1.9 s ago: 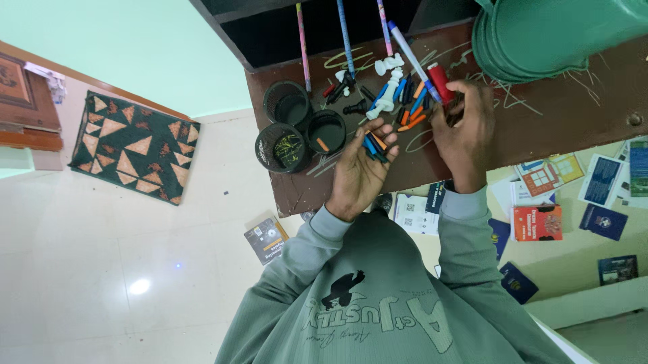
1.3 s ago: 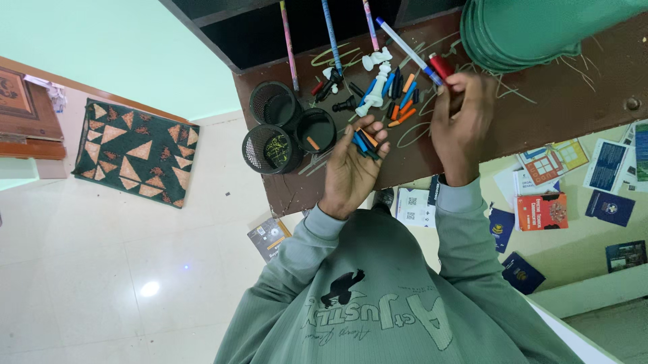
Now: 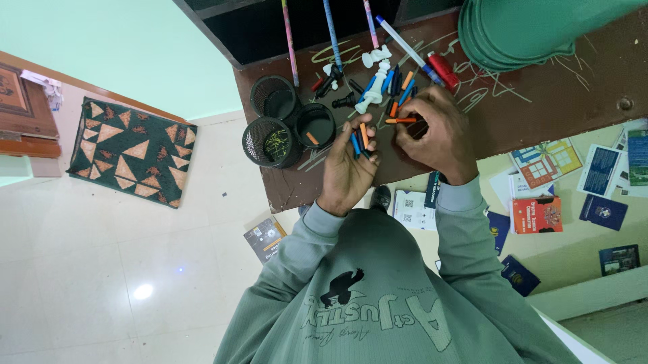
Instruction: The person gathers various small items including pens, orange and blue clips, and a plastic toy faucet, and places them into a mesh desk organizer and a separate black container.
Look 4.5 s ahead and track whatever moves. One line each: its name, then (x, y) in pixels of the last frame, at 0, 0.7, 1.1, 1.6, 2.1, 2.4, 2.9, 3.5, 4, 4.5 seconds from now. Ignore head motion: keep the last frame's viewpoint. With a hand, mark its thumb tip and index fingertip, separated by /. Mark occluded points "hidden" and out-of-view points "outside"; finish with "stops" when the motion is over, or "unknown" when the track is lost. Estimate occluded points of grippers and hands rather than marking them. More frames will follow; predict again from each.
pair of orange crayons: (402, 120) (402, 124) (397, 124) (401, 126) (403, 126) (403, 124) (370, 131) (374, 134) stops
short orange and dark crayon pair: hidden hidden hidden hidden hidden hidden (394, 106) (394, 106) (394, 106) (412, 99)
right hand: (401, 129)/(406, 115) (396, 128)/(401, 117) (396, 129)/(393, 117) (395, 128)/(400, 117) (402, 128)/(407, 118) (402, 126)/(408, 117) (378, 138)/(383, 123) (425, 104)/(427, 96) (420, 100)/(425, 87) (403, 113)/(415, 89)

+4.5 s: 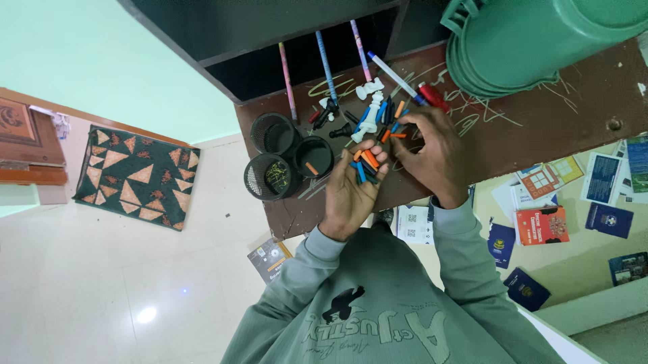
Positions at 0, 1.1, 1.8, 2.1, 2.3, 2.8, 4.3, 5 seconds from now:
short orange and dark crayon pair: (399, 134) (401, 134) (403, 139) (350, 178) (361, 173) hidden hidden hidden
pale orange crayon: (400, 108) (400, 108) (400, 108) (400, 108) (400, 108) (400, 108) (400, 125) (398, 125)
blue crayon: (399, 120) (399, 120) (399, 120) (399, 120) (399, 120) (399, 120) (407, 132) (404, 134)
right hand: (396, 140)/(405, 118) (402, 139)/(408, 116) (403, 141)/(409, 128) (363, 177)/(370, 167) (367, 171)/(376, 163) (374, 163)/(381, 154) (408, 139)/(406, 115) (397, 136)/(404, 122)

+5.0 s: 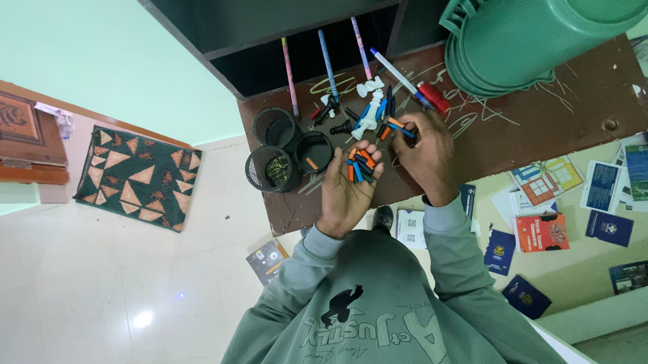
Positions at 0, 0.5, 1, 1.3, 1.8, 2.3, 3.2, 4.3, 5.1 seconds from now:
pale orange crayon: (396, 122) (398, 127) (402, 130) (411, 129) (386, 141) (383, 146) (364, 155) stops
blue crayon: (402, 130) (404, 135) (408, 140) (406, 128) (366, 152) (364, 153) stops
right hand: (395, 133)/(403, 120) (394, 136)/(405, 124) (400, 134)/(410, 125) (405, 135)/(417, 129) (385, 147)/(394, 140) (379, 150)/(389, 144) (378, 140)/(390, 118) stops

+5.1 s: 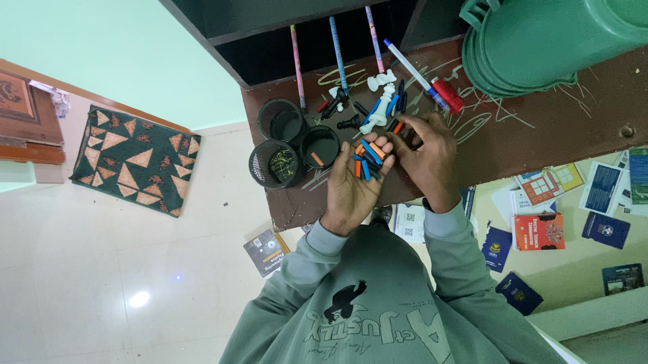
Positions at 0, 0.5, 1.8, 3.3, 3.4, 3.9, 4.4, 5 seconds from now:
short orange crayon: (398, 127) (399, 128) (403, 126) (379, 157) (379, 158) (375, 156) hidden hidden
left hand: (343, 144)/(374, 137) (343, 144)/(374, 137) (346, 144)/(376, 138) (346, 143)/(376, 136) (346, 144)/(376, 136) (347, 144)/(375, 137) (358, 148)/(373, 137) (362, 151)/(374, 140)
right hand: (393, 137)/(402, 116) (392, 134)/(402, 117) (398, 135)/(405, 116) (377, 174)/(376, 148) (377, 176)/(375, 150) (383, 168)/(384, 139) (428, 118)/(428, 114) (392, 130)/(407, 94)

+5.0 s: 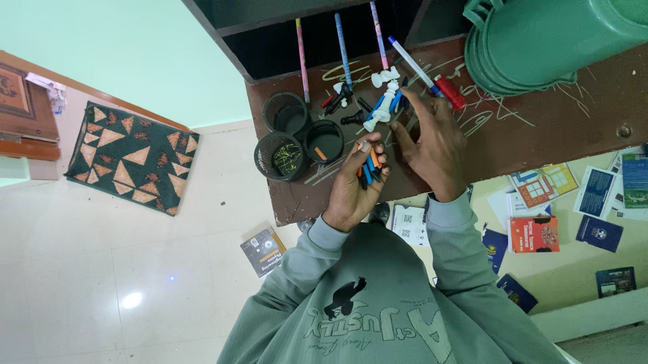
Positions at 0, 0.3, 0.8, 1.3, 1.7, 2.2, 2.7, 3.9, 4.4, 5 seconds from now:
bunch of blue and dark crayons: (400, 101) (399, 101) (404, 105) (407, 112) (405, 115) (408, 117) (409, 116) (409, 117) (412, 113) (408, 116)
right hand: (394, 127)/(409, 91) (386, 127)/(405, 86) (387, 125)/(410, 98) (392, 125)/(410, 116) (393, 122)/(412, 92) (398, 123)/(418, 97) (405, 123)/(414, 106) (409, 123)/(413, 110) (414, 118)/(417, 108) (409, 123)/(409, 109)

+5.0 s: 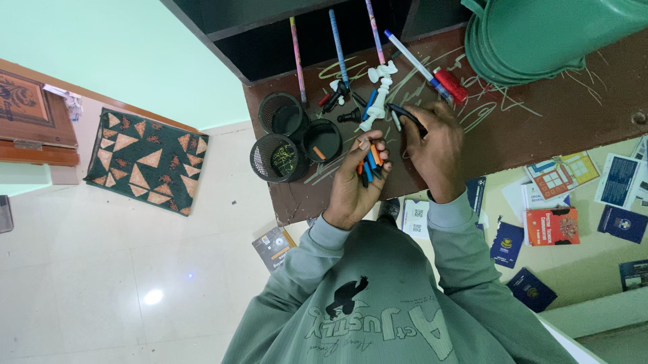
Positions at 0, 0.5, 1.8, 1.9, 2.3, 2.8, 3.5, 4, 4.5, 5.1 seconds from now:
bunch of blue and dark crayons: (405, 114) (404, 116) (405, 120) (405, 120) (408, 119) (405, 121) (412, 120) (401, 139) (363, 164) (358, 162)
left hand: (363, 144)/(378, 134) (364, 144)/(379, 136) (365, 144)/(380, 135) (365, 144)/(380, 135) (364, 144)/(379, 135) (363, 144)/(378, 135) (362, 145)/(378, 135) (354, 140)/(378, 131) (350, 138)/(378, 131) (346, 138)/(374, 130)
right hand: (407, 121)/(406, 106) (394, 124)/(408, 109) (400, 122)/(409, 114) (402, 123)/(409, 113) (406, 120)/(412, 114) (403, 122)/(411, 115) (408, 120)/(415, 114) (398, 138)/(405, 132) (363, 168)/(363, 150) (371, 164)/(369, 153)

